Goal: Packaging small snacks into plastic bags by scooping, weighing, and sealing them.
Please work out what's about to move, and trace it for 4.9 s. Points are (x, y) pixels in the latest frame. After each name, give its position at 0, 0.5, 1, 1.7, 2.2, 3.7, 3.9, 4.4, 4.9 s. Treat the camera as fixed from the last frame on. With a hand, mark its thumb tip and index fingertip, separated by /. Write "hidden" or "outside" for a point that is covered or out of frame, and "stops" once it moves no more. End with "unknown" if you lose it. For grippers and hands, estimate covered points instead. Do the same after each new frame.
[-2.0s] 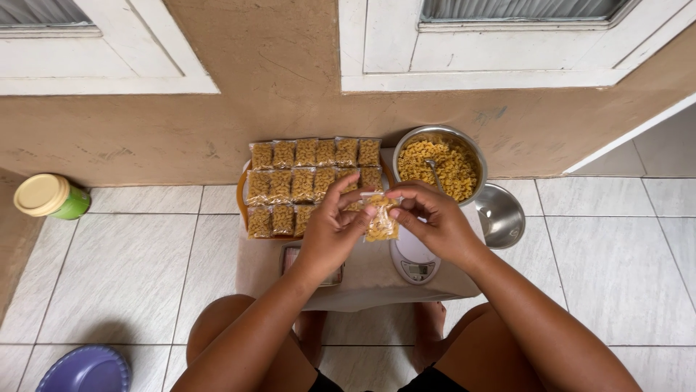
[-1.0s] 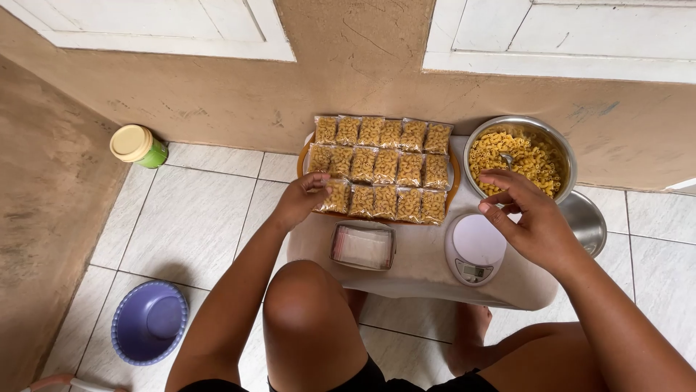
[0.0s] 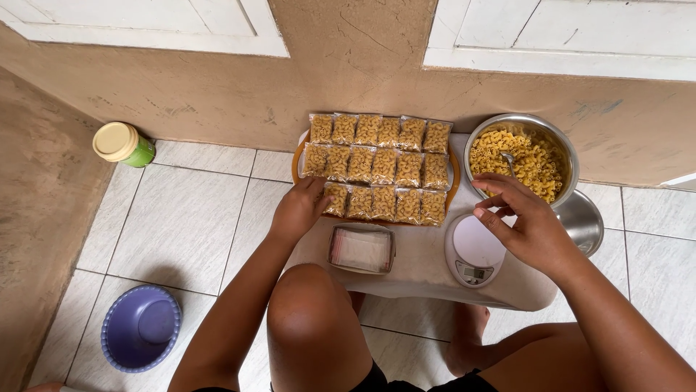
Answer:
filled clear snack bag: (316, 192) (315, 192) (312, 196) (312, 194) (313, 193) (318, 198) (329, 200) stops
left hand: (328, 198)/(323, 180) (334, 208)/(330, 191) (308, 213)/(308, 203) (314, 205)/(315, 193) (316, 203)/(317, 191) (326, 213)/(328, 203) (339, 242)/(343, 226) (352, 234)/(350, 240) (346, 236)/(349, 237)
right hand: (478, 216)/(474, 185) (478, 218)/(473, 186) (477, 217)/(472, 185) (474, 218)/(469, 186) (475, 218)/(469, 186) (490, 219)/(487, 187) (497, 222)/(494, 193) (500, 223)/(497, 196) (497, 226)/(491, 199)

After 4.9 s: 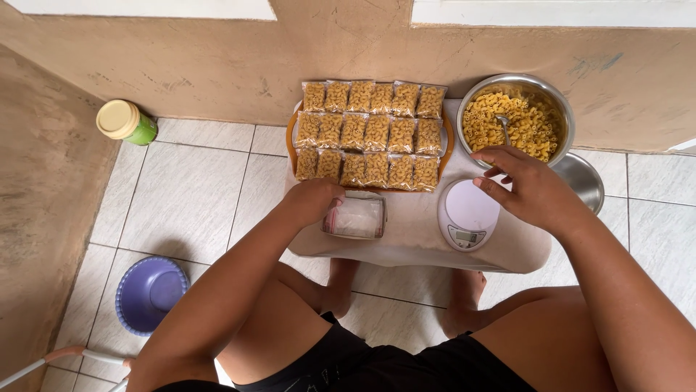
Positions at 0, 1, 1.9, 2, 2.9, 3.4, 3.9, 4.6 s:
small clear zip bag: (346, 212) (464, 178) (458, 176) (456, 178) (451, 187) (459, 182) (463, 188) (441, 206)
left hand: (335, 203)/(337, 204) (447, 162)/(445, 142) (454, 180)/(457, 139) (451, 180)/(456, 138) (439, 192)/(453, 131) (460, 205)/(473, 148) (473, 203)/(477, 151) (443, 221)/(454, 211)
right hand: (479, 184)/(474, 158) (462, 192)/(489, 188) (464, 191)/(463, 179) (460, 196)/(460, 182) (464, 183)/(468, 192) (469, 188)/(467, 189) (481, 191)/(473, 187) (470, 221)/(447, 215)

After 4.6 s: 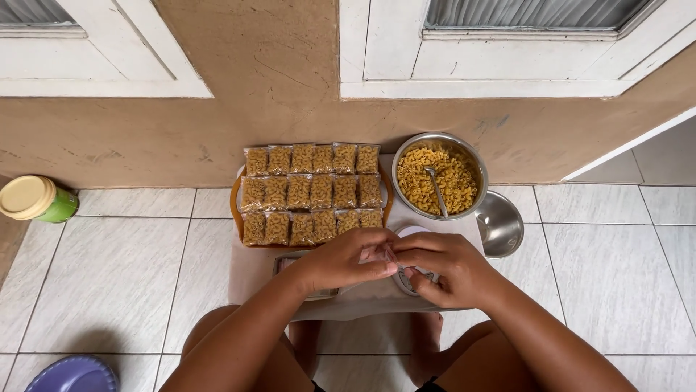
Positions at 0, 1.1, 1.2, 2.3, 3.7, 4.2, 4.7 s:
small clear zip bag: (386, 256) (388, 250) (389, 248) (394, 245) (355, 204) stops
long metal spoon: (437, 189) (437, 189) (437, 189) (437, 189) (455, 173) (461, 170) (463, 172)
left hand: (390, 270)/(398, 257) (394, 268)/(396, 234) (393, 267)/(398, 229) (387, 258)/(400, 227) (365, 227)/(361, 195) stops
right hand: (412, 266)/(393, 264) (416, 269)/(386, 248) (417, 269)/(386, 246) (411, 271)/(386, 247) (462, 182)/(463, 175) (490, 170)/(481, 171) (495, 172)/(484, 173)

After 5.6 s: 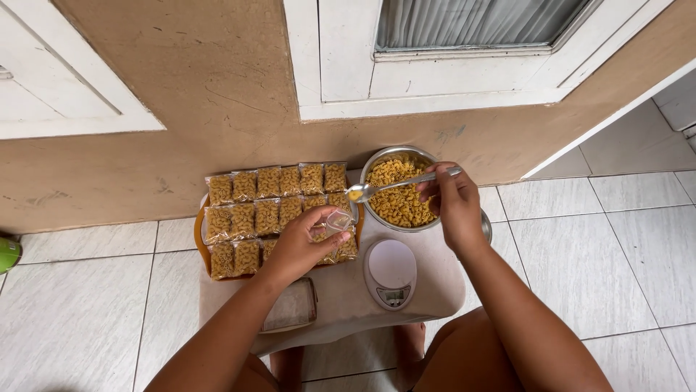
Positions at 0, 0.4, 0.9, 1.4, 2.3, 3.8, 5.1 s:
long metal spoon: (400, 183) (411, 170) (418, 181) (426, 175) (390, 189) (419, 178) (381, 199)
right hand: (445, 169)/(427, 171) (448, 168)/(432, 165) (435, 176)/(428, 177) (455, 174)/(444, 175) (428, 183)/(411, 182) (444, 175)/(434, 175) (423, 189)/(405, 189)

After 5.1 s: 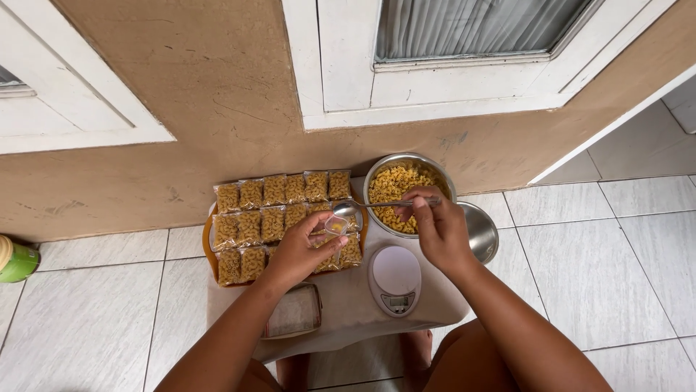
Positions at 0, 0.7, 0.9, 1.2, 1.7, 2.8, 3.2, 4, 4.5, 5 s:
long metal spoon: (383, 205) (418, 182) (421, 184) (422, 184) (423, 184) (385, 204) (429, 177) (429, 181) stops
right hand: (424, 195)/(407, 196) (436, 182)/(428, 182) (445, 183)/(435, 182) (448, 183)/(438, 183) (452, 181)/(442, 183) (424, 197)/(407, 197) (455, 174)/(443, 175) (453, 180)/(443, 180) (446, 182)/(434, 182) (449, 181)/(437, 182)

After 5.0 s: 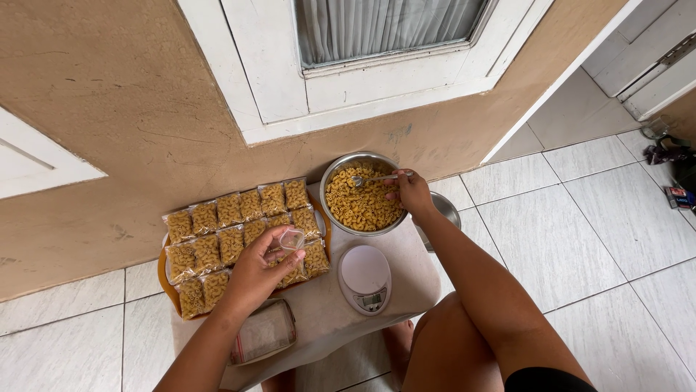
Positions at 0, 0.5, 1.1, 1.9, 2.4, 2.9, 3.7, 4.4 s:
long metal spoon: (381, 177) (381, 177) (380, 176) (373, 168) (336, 204) (382, 175) (382, 177) (382, 166)
right hand: (403, 172)/(393, 174) (404, 171)/(395, 173) (404, 169)/(395, 171) (406, 160)/(391, 164) (371, 193)/(355, 196) (400, 171)/(393, 171) (405, 172)/(396, 173) (414, 160)/(400, 163)

